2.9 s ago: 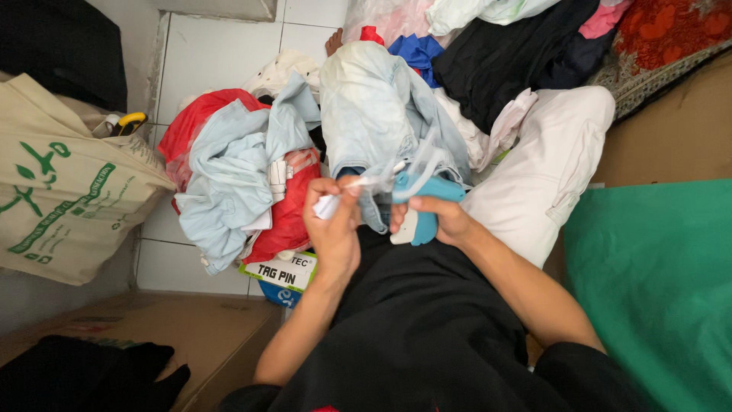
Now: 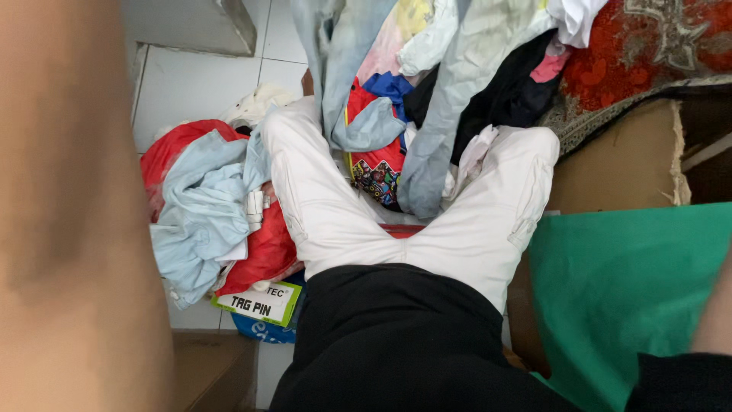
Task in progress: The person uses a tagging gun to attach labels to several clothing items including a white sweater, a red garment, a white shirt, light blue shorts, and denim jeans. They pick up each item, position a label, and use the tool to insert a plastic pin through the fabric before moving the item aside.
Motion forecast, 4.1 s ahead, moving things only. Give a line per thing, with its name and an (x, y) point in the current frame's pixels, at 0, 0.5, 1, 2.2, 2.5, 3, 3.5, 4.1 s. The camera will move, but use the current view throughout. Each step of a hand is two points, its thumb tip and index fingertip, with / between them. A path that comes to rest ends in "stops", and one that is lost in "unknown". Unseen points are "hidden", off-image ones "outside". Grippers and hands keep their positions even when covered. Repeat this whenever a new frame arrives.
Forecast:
blue tagging gun: hidden hidden hidden (450, 154) (394, 160) (396, 141) (557, 67) (507, 228)
light blue denim jeans: hidden hidden (78, 166) (247, 163) (199, 207) stops
red and yellow patterned jacket: (375, 160) (375, 160) (375, 160) (375, 160) (375, 160) (375, 160) (431, 85) (371, 230)

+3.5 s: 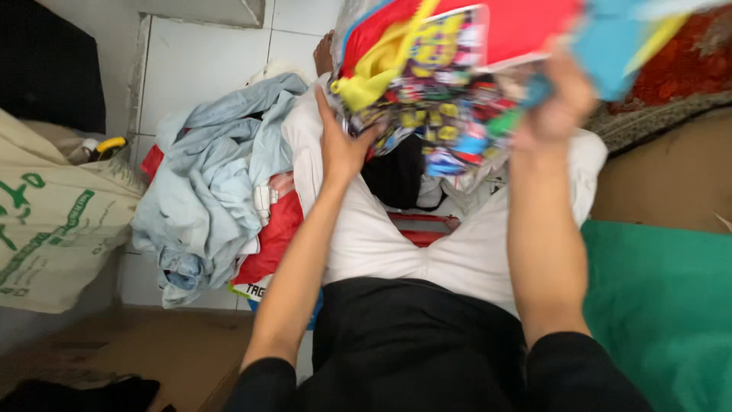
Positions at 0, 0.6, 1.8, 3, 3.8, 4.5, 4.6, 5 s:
blue tagging gun: (600, 51) (523, 228) (447, 221) (453, 223) (442, 221) (432, 238) stops
stack of white labels: hidden hidden hidden (382, 228) (378, 229) (366, 234) (369, 239) (362, 237)
red and yellow patterned jacket: (446, 69) (374, 222) (360, 217) (353, 217) (353, 217) (353, 217) (353, 217) (361, 218)
left hand: (380, 126)/(323, 89) (304, 282)/(302, 265) (295, 272)/(306, 254) (401, 228)/(399, 215) (395, 228)/(394, 222) (395, 223)/(392, 219) (403, 232)/(397, 224) (340, 230)/(339, 212)
right hand: (552, 49)/(558, 31) (492, 230)/(496, 226) (410, 230)/(414, 222) (418, 231)/(422, 232) (407, 227)/(416, 221) (403, 241)/(404, 251) (403, 242)/(403, 243) (409, 231)/(404, 239)

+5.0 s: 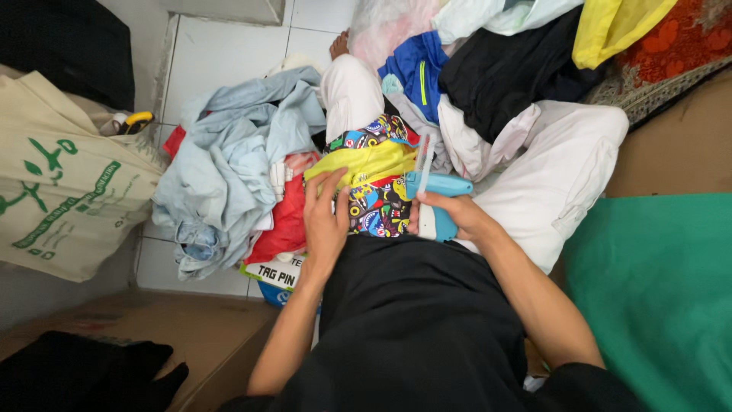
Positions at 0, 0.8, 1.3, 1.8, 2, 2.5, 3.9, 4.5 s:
blue tagging gun: (436, 199) (431, 199) (433, 200) (436, 199) (436, 199) (436, 197) (437, 186) (437, 180)
stack of white labels: (369, 197) (354, 193) (366, 195) (376, 193) (377, 193) (383, 193) (391, 165) (389, 166)
red and yellow patterned jacket: (368, 172) (354, 181) (343, 181) (343, 183) (343, 183) (349, 178) (370, 165) (359, 169)
left hand: (348, 188)/(347, 170) (380, 181)/(383, 178) (385, 181)/(392, 177) (393, 177)/(401, 173) (395, 177)/(402, 174) (401, 178)/(405, 174) (407, 152)/(409, 153) (404, 153)/(409, 156)
right hand: (416, 196)/(411, 205) (412, 197)/(408, 207) (419, 196)/(412, 209) (426, 189)/(416, 207) (426, 188)/(418, 206) (423, 187)/(417, 206) (427, 161)/(418, 186) (427, 157)/(421, 184)

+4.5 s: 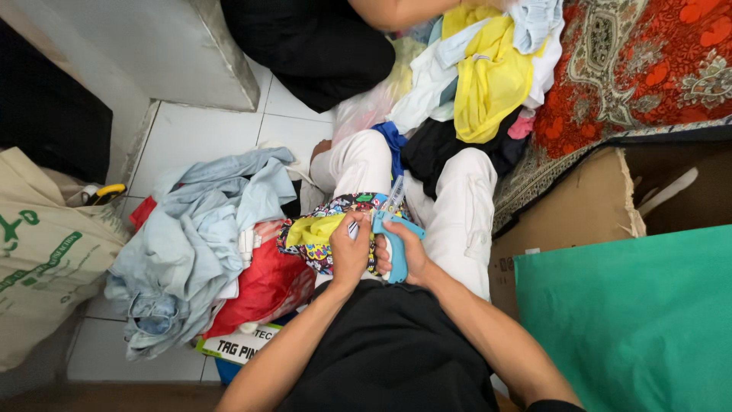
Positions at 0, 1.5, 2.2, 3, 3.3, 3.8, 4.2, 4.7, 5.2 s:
blue tagging gun: (395, 240) (404, 233) (415, 222) (403, 84) (247, 108) (233, 259) (289, 169) (410, 200) (374, 215)
stack of white labels: (352, 229) (332, 232) (325, 236) (288, 237) (120, 315) (156, 301) (177, 294) (330, 216) (321, 213)
red and yellow patterned jacket: (326, 231) (325, 235) (335, 234) (326, 132) (117, 161) (174, 271) (166, 272) stops
left hand: (365, 217)/(369, 220) (344, 219)/(350, 213) (341, 219)/(345, 213) (313, 224)/(302, 208) (140, 286)/(115, 271) (200, 306)/(181, 302) (183, 268)/(177, 263) (342, 211)/(345, 199) (319, 197)/(330, 194)
right hand: (385, 221)/(381, 244) (396, 212)/(385, 231) (379, 213)/(392, 217) (361, 127)/(360, 130) (219, 151)/(227, 156) (233, 278)/(224, 253) (272, 176)/(277, 178) (389, 201)/(403, 204) (358, 224)/(381, 211)

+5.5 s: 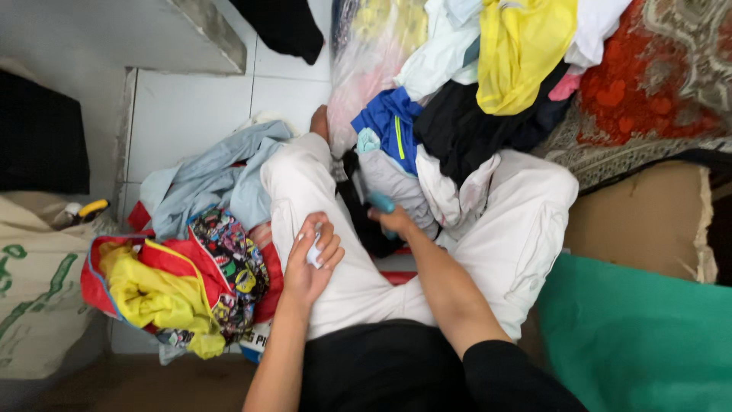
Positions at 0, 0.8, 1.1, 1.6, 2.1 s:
blue tagging gun: (381, 203) (424, 160) (406, 182) (404, 193) (443, 123)
stack of white labels: (315, 251) (303, 240) (307, 247) (313, 241) (328, 239)
black garment with white stripes: (366, 217) (370, 209) (363, 223) (364, 196) (375, 203)
left hand: (314, 228)/(324, 218) (327, 234)/(322, 222) (331, 237)/(328, 223) (337, 236)/(334, 216) (350, 232)/(349, 222)
right hand: (364, 210)/(377, 198) (404, 165)/(409, 146) (388, 174)/(393, 173) (390, 183)/(393, 180) (422, 114)/(426, 109)

